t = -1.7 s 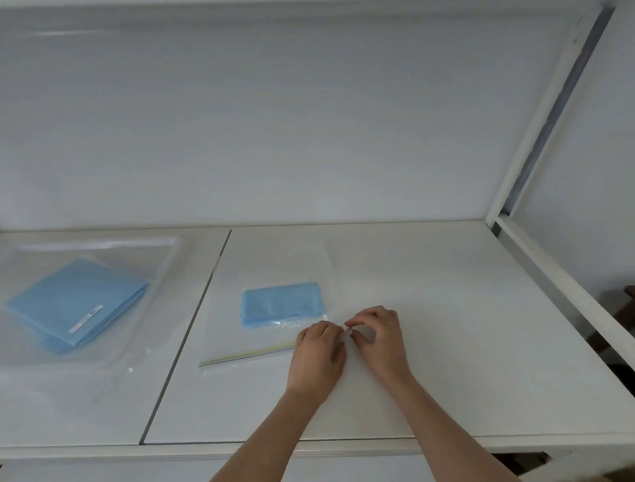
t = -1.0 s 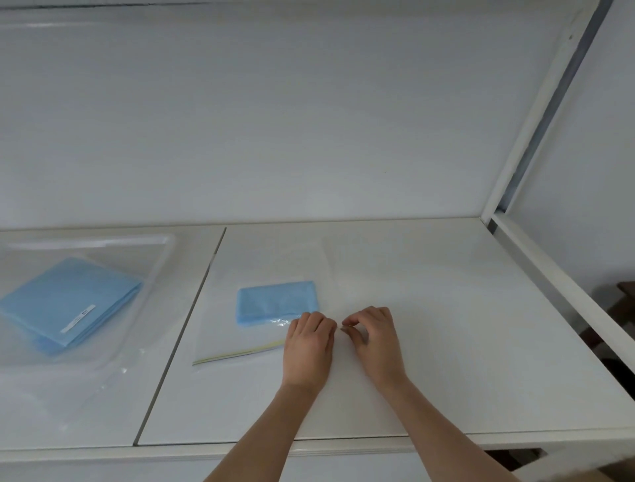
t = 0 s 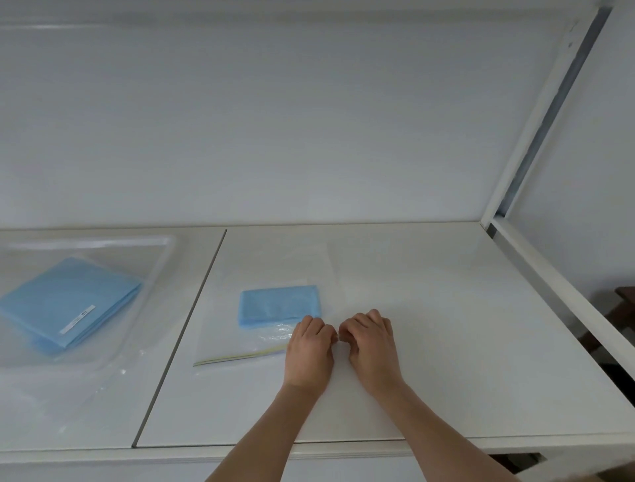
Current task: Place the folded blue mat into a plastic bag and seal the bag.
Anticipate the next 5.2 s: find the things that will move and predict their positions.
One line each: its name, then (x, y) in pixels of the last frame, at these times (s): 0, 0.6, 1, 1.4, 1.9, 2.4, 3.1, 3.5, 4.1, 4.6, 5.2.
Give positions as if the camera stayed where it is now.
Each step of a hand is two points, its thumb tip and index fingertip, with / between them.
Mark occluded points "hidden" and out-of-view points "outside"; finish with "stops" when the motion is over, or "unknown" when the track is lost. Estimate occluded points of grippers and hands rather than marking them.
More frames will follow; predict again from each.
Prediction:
zip bag with folded blue mat: (277, 305) (283, 308) (285, 308) (287, 309) (288, 311) (291, 314) (302, 312) (300, 312) stops
left hand: (321, 350)/(330, 346) (313, 343)/(318, 347) (311, 355)/(318, 352) (311, 346)/(317, 348) (295, 356)/(303, 352) (294, 366)/(301, 363) (247, 379)/(248, 362) (244, 379)/(248, 376) (240, 377)/(248, 382) (235, 375)/(243, 377) (249, 379)/(253, 385)
right hand: (352, 341)/(344, 341) (341, 333)/(339, 335) (341, 338)/(339, 344) (347, 343)/(341, 343) (330, 341)/(329, 344) (339, 357)/(329, 356) (295, 367)/(297, 346) (259, 373)/(262, 368) (256, 373)/(256, 377) (251, 377)/(257, 369) (278, 376)/(273, 380)

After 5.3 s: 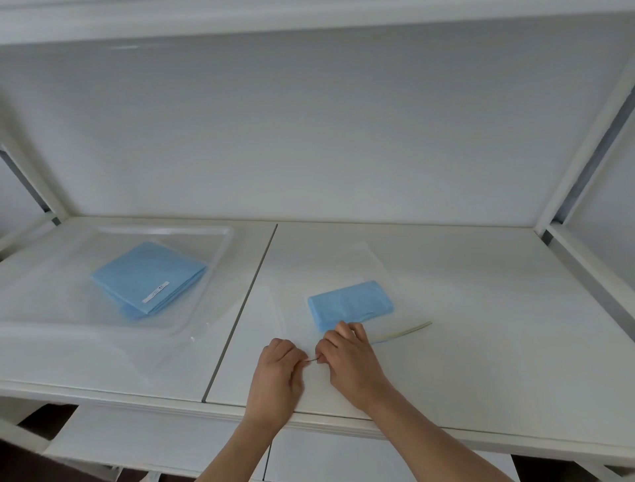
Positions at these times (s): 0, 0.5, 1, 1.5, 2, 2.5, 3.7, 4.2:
left hand: (300, 355)/(303, 363) (314, 357)/(315, 354) (310, 371)/(320, 364) (320, 358)/(327, 351) (329, 370)/(340, 363) (322, 364)/(332, 355) (335, 352)/(331, 357) (331, 355)/(330, 355)
right hand: (325, 359)/(321, 361) (334, 350)/(338, 355) (336, 360)/(336, 361) (350, 348)/(353, 352) (356, 358)/(354, 359) (363, 350)/(365, 347) (409, 345)/(408, 351) (410, 344)/(410, 350)

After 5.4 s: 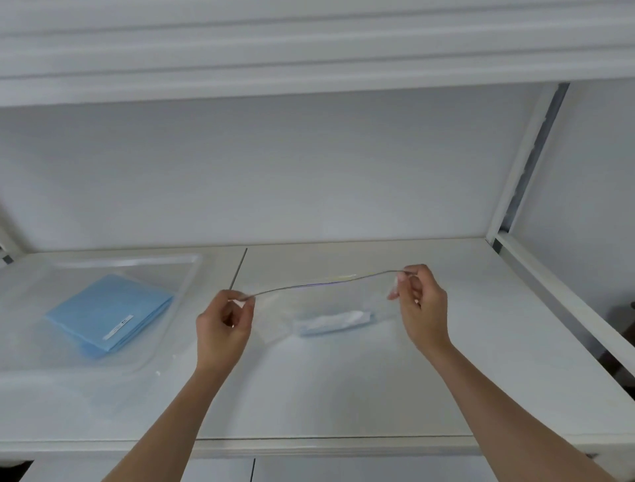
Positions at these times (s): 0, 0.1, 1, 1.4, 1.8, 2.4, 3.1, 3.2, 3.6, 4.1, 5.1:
zip bag with folded blue mat: (332, 316) (337, 325) (349, 337) (343, 352) (334, 350) (342, 356) (383, 455) (402, 471) outside outside outside
left hand: (250, 300)/(247, 302) (259, 316)/(256, 320) (279, 355)/(281, 367) (274, 341)/(260, 336) (318, 362)/(308, 337) (267, 329)/(266, 323) (364, 443)/(374, 421) (384, 459)/(389, 436) outside outside outside
right hand: (401, 275)/(398, 278) (405, 287)/(403, 294) (419, 313)/(418, 329) (402, 321)/(411, 309) (354, 388)/(341, 355) (373, 364)/(349, 333) (406, 449)/(390, 426) (414, 459)/(406, 436) outside outside outside

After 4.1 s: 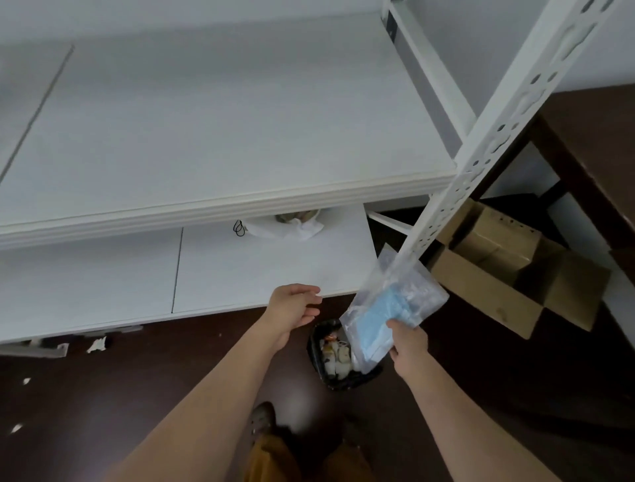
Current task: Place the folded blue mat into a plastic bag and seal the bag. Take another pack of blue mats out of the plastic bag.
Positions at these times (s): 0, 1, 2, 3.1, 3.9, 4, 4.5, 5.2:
zip bag with folded blue mat: (385, 314) (349, 351) hidden hidden hidden hidden hidden hidden
left hand: (313, 294)/(320, 291) (311, 287)/(318, 282) (36, 227)/(24, 235) outside outside outside outside outside
right hand: (386, 322)/(393, 322) (370, 311)/(368, 313) (138, 206)/(131, 205) outside outside/(23, 117) outside/(10, 118) outside (109, 152)/(94, 154)

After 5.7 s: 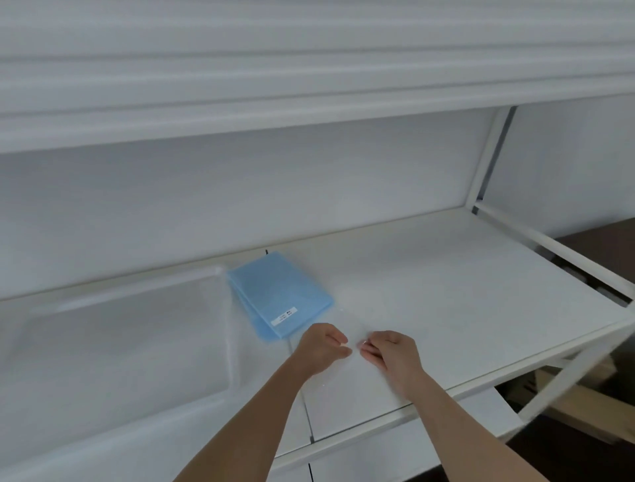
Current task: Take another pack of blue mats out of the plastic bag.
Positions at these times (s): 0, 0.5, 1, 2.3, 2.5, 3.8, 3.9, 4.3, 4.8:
plastic bag of labeled blue mats: (280, 296) (287, 295) (293, 295) stops
left hand: (351, 351)/(346, 342) (360, 342)/(357, 344) (353, 343)/(354, 344) (362, 345)/(360, 342) (362, 344)/(358, 341) (354, 345)/(353, 343) (353, 341)/(352, 339) (352, 345)/(350, 336) (345, 356)/(345, 356)
right hand: (370, 342)/(367, 343) (363, 335)/(362, 338) (359, 332)/(359, 340) (363, 341)/(360, 344) (365, 343)/(362, 345) (362, 348)/(360, 350) (361, 347)/(361, 348) (344, 338)/(349, 347) (348, 348)/(349, 347)

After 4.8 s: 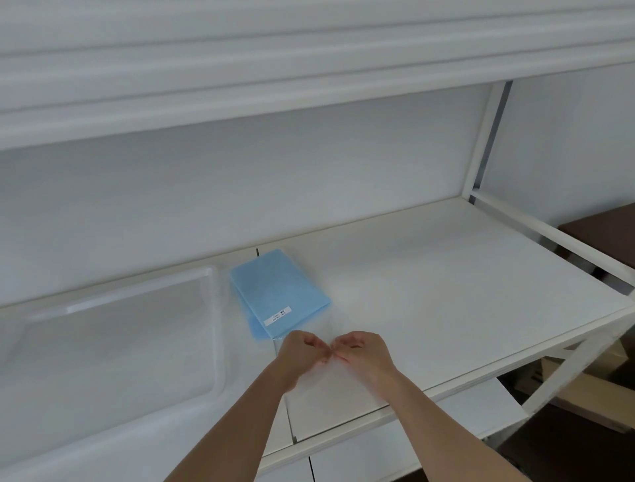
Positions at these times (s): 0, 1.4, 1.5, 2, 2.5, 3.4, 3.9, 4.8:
left hand: (330, 355)/(330, 355) (356, 351)/(348, 346) (354, 360)/(346, 357) (340, 355)/(340, 354) (336, 351)/(338, 352) (353, 356)/(346, 354) (341, 362)/(340, 358) (326, 354)/(331, 355)
right hand: (333, 347)/(334, 346) (354, 350)/(347, 351) (350, 354)/(347, 350) (346, 350)/(344, 354) (352, 352)/(348, 356) (346, 356)/(341, 360) (346, 355)/(340, 361) (346, 354)/(346, 363)

